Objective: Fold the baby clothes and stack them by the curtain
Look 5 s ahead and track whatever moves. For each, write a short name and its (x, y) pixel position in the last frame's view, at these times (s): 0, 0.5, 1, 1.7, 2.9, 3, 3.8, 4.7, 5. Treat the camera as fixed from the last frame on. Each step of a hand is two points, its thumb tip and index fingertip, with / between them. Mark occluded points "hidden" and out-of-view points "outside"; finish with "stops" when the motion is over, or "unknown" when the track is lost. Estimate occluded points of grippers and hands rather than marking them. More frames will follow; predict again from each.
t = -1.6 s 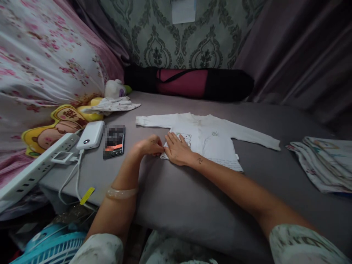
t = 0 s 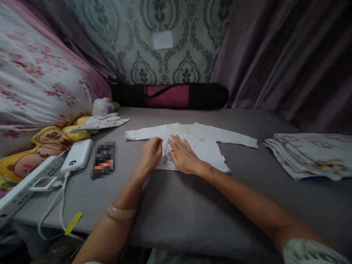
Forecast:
white long-sleeved baby shirt: (189, 145) (189, 145) (189, 145) (189, 145) (189, 146) (189, 146) (191, 147) (196, 145) (194, 147)
left hand: (161, 143)/(163, 143) (176, 156)/(180, 151) (183, 156)/(182, 150) (176, 155)/(169, 145) (174, 149)/(171, 140) (179, 146)/(177, 137) (213, 134)/(210, 127) (214, 133)/(210, 123) (192, 118)/(191, 123)
right hand: (168, 152)/(168, 140) (179, 155)/(179, 145) (186, 152)/(187, 142) (198, 146)/(203, 139) (241, 132)/(242, 132) (242, 134)/(242, 132) (249, 123)/(249, 124) (225, 108)/(226, 109) (213, 112)/(213, 113)

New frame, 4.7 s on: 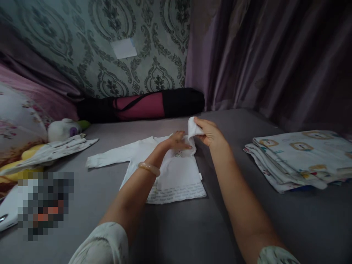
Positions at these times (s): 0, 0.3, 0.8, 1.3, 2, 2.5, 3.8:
left hand: (190, 146)/(186, 133) (162, 133)/(164, 137) (162, 140)/(159, 142) (154, 141)/(154, 143) (150, 143)/(150, 139) (152, 150)/(153, 147) (143, 156)/(145, 146)
right hand: (193, 119)/(194, 120) (183, 124)/(183, 125) (192, 122)/(187, 125) (180, 138)/(180, 134) (176, 145)/(183, 137) (174, 144)/(180, 135) (150, 151)/(151, 143)

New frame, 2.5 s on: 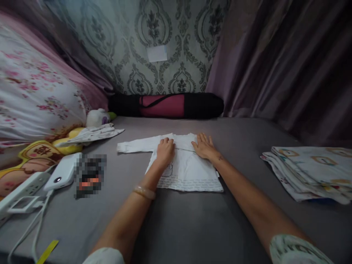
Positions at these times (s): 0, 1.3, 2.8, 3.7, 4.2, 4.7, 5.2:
left hand: (173, 145)/(173, 142) (165, 149)/(166, 141) (126, 143)/(117, 147) (138, 125)/(137, 126) (171, 128)/(176, 130) (162, 137)/(164, 132) (165, 144)/(166, 138)
right hand: (193, 143)/(198, 136) (171, 145)/(171, 139) (155, 141)/(159, 135) (155, 139)/(156, 133) (190, 130)/(177, 138) unknown

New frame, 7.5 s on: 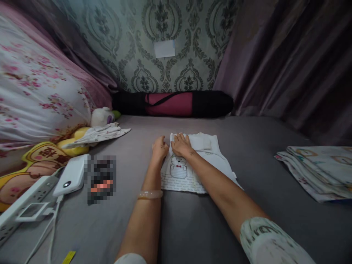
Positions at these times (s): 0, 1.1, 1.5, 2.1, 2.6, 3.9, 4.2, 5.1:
white long-sleeved baby shirt: (195, 161) (195, 161) (195, 161) (195, 161) (199, 163) (205, 172) (203, 160) (196, 153)
left hand: (164, 143)/(166, 136) (181, 147)/(180, 143) (186, 148)/(183, 142) (180, 154)/(173, 145) (171, 186)/(170, 170) (169, 187)/(177, 182) (174, 157)/(175, 155) (170, 144)/(169, 145)
right hand: (171, 141)/(174, 135) (188, 141)/(190, 136) (195, 143)/(197, 137) (233, 164)/(232, 158) (238, 193)/(227, 180) (256, 191)/(238, 182) (238, 159)/(232, 154) (222, 145)/(220, 142)

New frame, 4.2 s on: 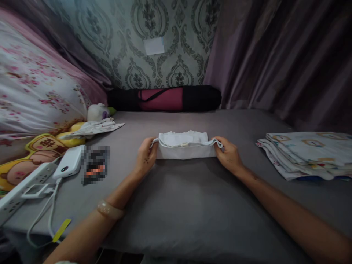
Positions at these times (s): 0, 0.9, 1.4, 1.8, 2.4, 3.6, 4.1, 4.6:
left hand: (158, 143)/(159, 142) (159, 135)/(159, 136) (159, 134)/(157, 137) (171, 135)/(171, 132) (183, 142)/(180, 136) (177, 140)/(170, 134) (167, 138)/(160, 133) (166, 137)/(160, 131)
right hand: (215, 144)/(211, 140) (207, 135)/(207, 132) (208, 136)/(209, 137) (195, 135)/(194, 132) (185, 143)/(182, 135) (189, 140)/(190, 133) (197, 138)/(200, 132) (197, 137)/(200, 130)

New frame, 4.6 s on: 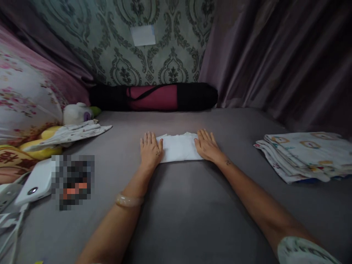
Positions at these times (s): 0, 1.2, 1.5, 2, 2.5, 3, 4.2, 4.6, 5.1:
left hand: (162, 140)/(154, 134) (151, 135)/(154, 134) (140, 133)/(146, 133) (138, 132)/(144, 132) (137, 132)/(143, 132) (129, 132)/(138, 130) (174, 145)/(171, 137) (170, 142)/(167, 134) (168, 142)/(165, 136)
right hand: (196, 139)/(198, 131) (178, 143)/(178, 135) (175, 144)/(176, 135) (166, 145)/(167, 137) (157, 147)/(160, 137) (147, 149)/(149, 139) (181, 143)/(180, 135) (190, 138)/(189, 132) (194, 137)/(194, 132)

